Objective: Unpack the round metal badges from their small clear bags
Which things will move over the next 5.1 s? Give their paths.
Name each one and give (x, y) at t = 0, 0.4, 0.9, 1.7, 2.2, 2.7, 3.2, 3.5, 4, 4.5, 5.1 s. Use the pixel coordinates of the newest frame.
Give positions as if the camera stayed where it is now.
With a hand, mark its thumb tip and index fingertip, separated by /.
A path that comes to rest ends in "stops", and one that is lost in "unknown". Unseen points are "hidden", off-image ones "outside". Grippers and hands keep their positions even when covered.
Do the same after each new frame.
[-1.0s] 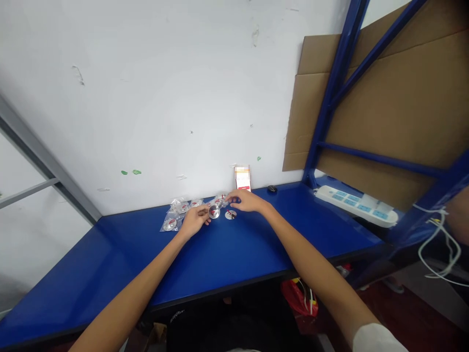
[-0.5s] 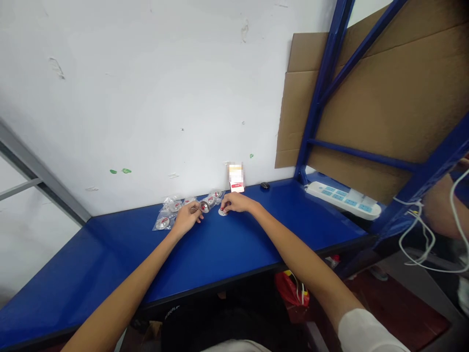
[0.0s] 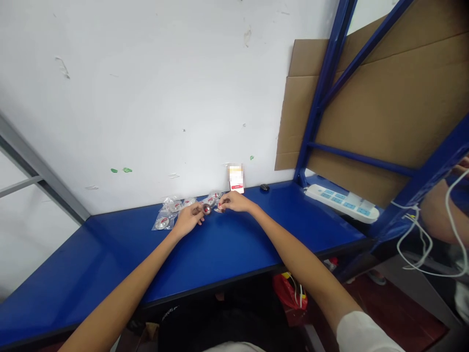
round metal badge: (221, 207) (213, 206) (211, 207) (209, 208) (208, 205) stops
left hand: (207, 211)/(205, 213) (208, 213)/(207, 215) (208, 212)/(206, 215) (207, 208)/(203, 211) (206, 208)/(206, 201) stops
right hand: (220, 208)/(221, 210) (209, 209)/(211, 208) (209, 211)/(208, 208) (208, 217)/(206, 204) (206, 217)/(205, 200) (206, 215)/(202, 202) stops

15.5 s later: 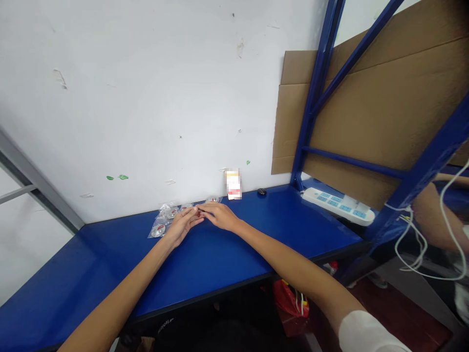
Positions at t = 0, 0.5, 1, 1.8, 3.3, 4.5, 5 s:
left hand: (197, 209)/(203, 208) (198, 211)/(203, 209) (204, 216)/(207, 213) (203, 217)/(205, 219) (204, 224)/(205, 214) (202, 217)/(201, 207) (202, 216)/(201, 207)
right hand: (203, 214)/(193, 207) (200, 219)/(195, 205) (203, 217)/(201, 214) (200, 218)/(203, 216) (204, 219)/(204, 218) (200, 219)/(197, 206) (201, 218)/(196, 206)

